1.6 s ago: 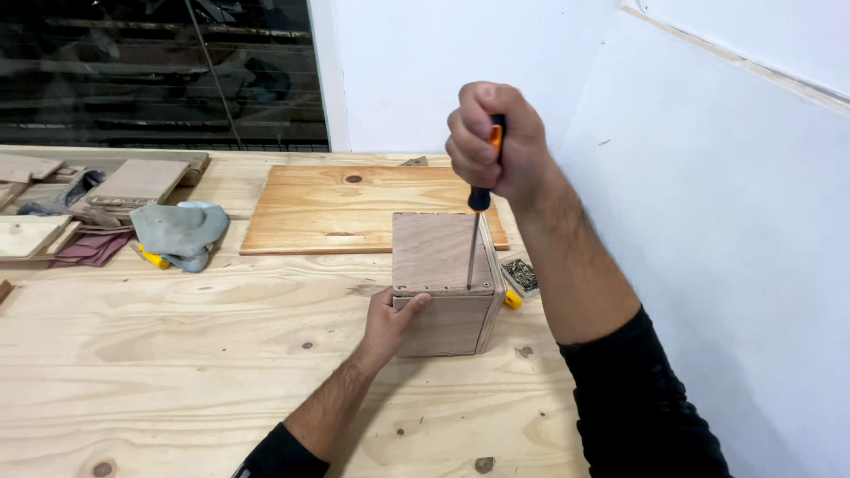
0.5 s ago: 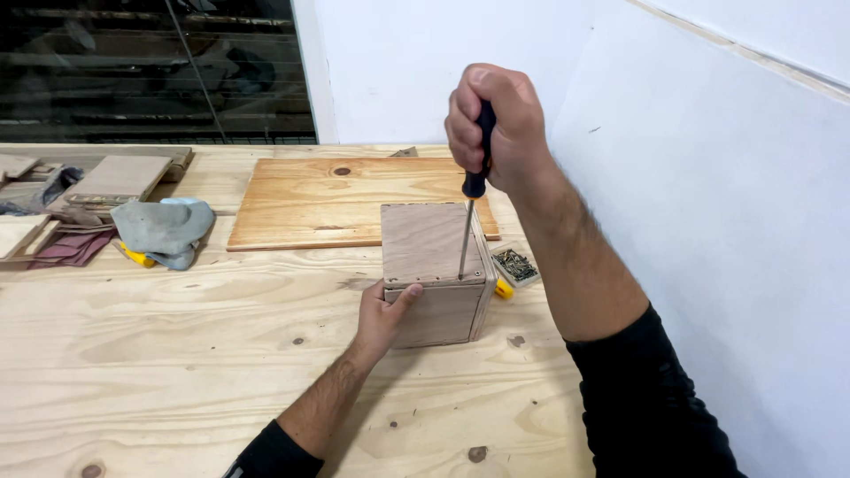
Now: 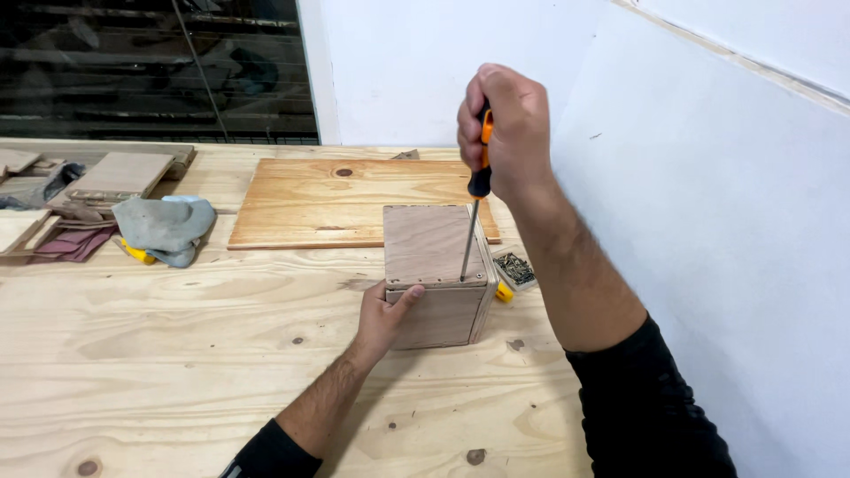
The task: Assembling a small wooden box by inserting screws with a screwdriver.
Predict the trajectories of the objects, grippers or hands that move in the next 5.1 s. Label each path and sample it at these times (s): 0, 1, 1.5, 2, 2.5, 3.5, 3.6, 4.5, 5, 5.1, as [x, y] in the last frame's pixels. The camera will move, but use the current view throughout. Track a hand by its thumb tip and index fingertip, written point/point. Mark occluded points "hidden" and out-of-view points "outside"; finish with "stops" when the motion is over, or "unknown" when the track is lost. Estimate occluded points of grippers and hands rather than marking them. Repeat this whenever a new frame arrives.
black and orange screwdriver: [479, 185] [528, 355] [511, 331] stops
right hand: [484, 79]/[480, 114] [469, 291]/[475, 285] [527, 261]/[524, 264] [520, 255]/[521, 258] [519, 251]/[526, 255] [439, 269]/[436, 260] [438, 275]/[435, 266] [428, 281]/[446, 273] [429, 277]/[444, 273] [428, 289]/[440, 280]

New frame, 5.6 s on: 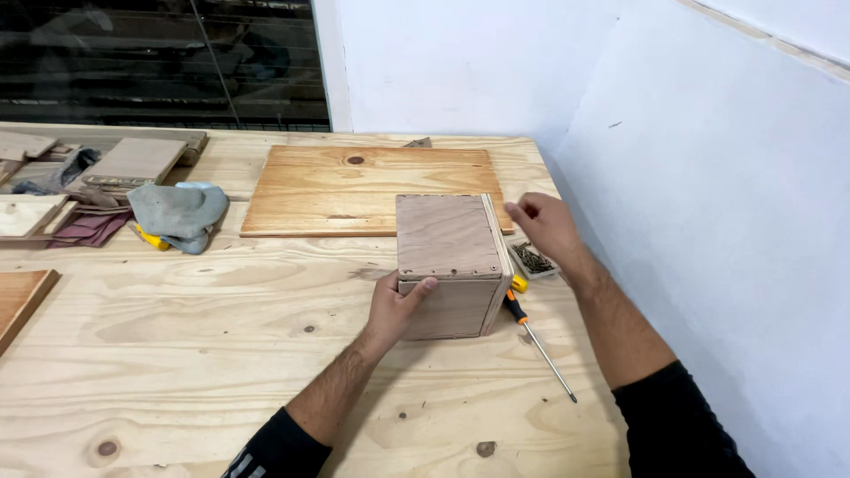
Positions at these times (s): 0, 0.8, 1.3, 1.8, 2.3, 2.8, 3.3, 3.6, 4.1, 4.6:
small metal screw: hidden hidden [495, 210] [434, 269] [434, 265] hidden hidden hidden hidden hidden
right hand: [507, 208]/[517, 220] [534, 254]/[538, 255] [500, 208]/[497, 200] [439, 270]/[443, 264] [435, 268]/[437, 258] [426, 267]/[446, 264] [426, 265]/[440, 263] [431, 260]/[437, 260] [432, 262]/[440, 261] [426, 266]/[436, 262]

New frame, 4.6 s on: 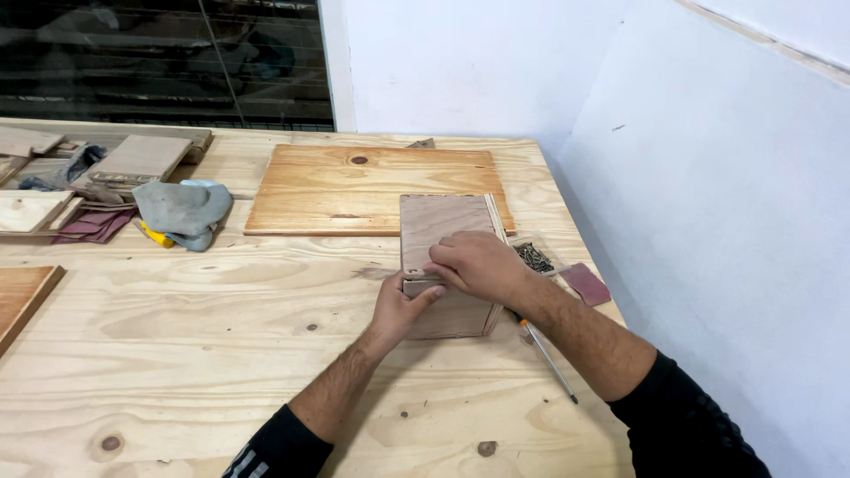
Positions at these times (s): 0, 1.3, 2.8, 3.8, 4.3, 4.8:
black and orange screwdriver: [529, 328] [542, 158] [449, 167] [450, 169] [452, 167] [443, 167]
left hand: [445, 287]/[436, 271] [447, 289]/[439, 270] [448, 290]/[438, 273] [447, 291]/[439, 274] [448, 289]/[440, 274] [445, 289]/[408, 251]
right hand: [428, 267]/[438, 263] [565, 93]/[616, 24] [448, 122]/[458, 32] [447, 105]/[436, 65] [462, 99]/[434, 59] [423, 101]/[420, 69]

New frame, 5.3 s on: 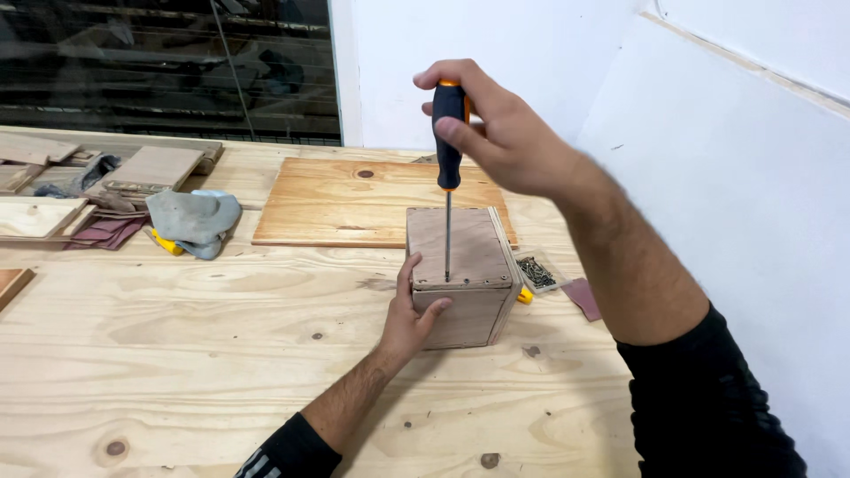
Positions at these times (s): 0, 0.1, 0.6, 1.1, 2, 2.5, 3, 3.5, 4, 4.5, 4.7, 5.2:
black and orange screwdriver: [449, 178] [453, 185] [470, 180] [469, 182] [467, 182] [484, 180] [467, 185] [460, 189] [453, 181] [454, 182] [465, 180] [464, 187]
right hand: [443, 119]/[424, 87] [464, 134]/[440, 103] [456, 120]/[462, 102] [475, 110]/[451, 92] [484, 120]/[458, 85] [480, 105]/[494, 95] [484, 134]/[457, 70] [438, 143]/[452, 100] [427, 126]/[434, 93] [460, 121]/[435, 82] [453, 122]/[456, 90] [444, 120]/[458, 93]

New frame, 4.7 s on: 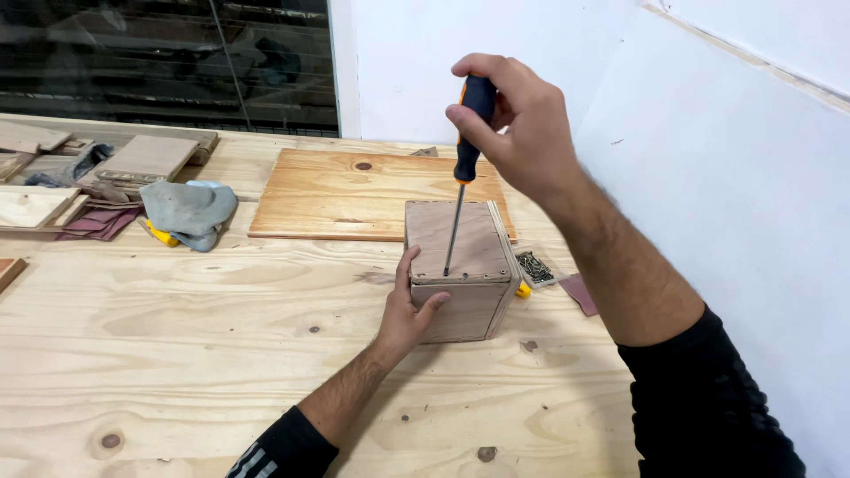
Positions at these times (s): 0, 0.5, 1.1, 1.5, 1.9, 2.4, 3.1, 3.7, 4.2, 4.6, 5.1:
black and orange screwdriver: [465, 171] [467, 177] [471, 175] [483, 172] [476, 183] [472, 185] [465, 178] [471, 182] [476, 186] [461, 177] [465, 177]
right hand: [452, 111]/[456, 78] [444, 109]/[458, 81] [473, 116]/[458, 79] [473, 99]/[482, 80] [457, 118]/[476, 94] [454, 118]/[469, 102] [467, 63]/[459, 104] [465, 79]/[463, 116] [482, 84]/[478, 127] [448, 78]/[442, 106] [469, 73]/[456, 103]

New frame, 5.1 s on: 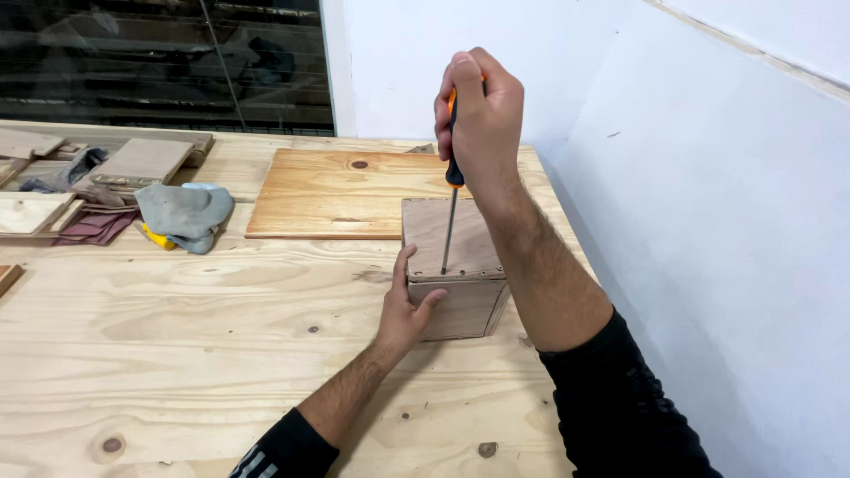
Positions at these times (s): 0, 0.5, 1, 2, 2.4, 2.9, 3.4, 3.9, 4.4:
black and orange screwdriver: [456, 175] [465, 175] [470, 175] [517, 320] stops
small metal screw: hidden hidden hidden hidden hidden hidden [527, 213] [417, 266] [413, 271]
right hand: [462, 68]/[449, 100] [481, 57]/[476, 96] [489, 52]/[487, 99] [508, 262]/[507, 258] [521, 260]/[521, 256] [519, 254]/[522, 253] [532, 218]/[529, 209] [420, 264]/[416, 255] [421, 272]/[414, 269]

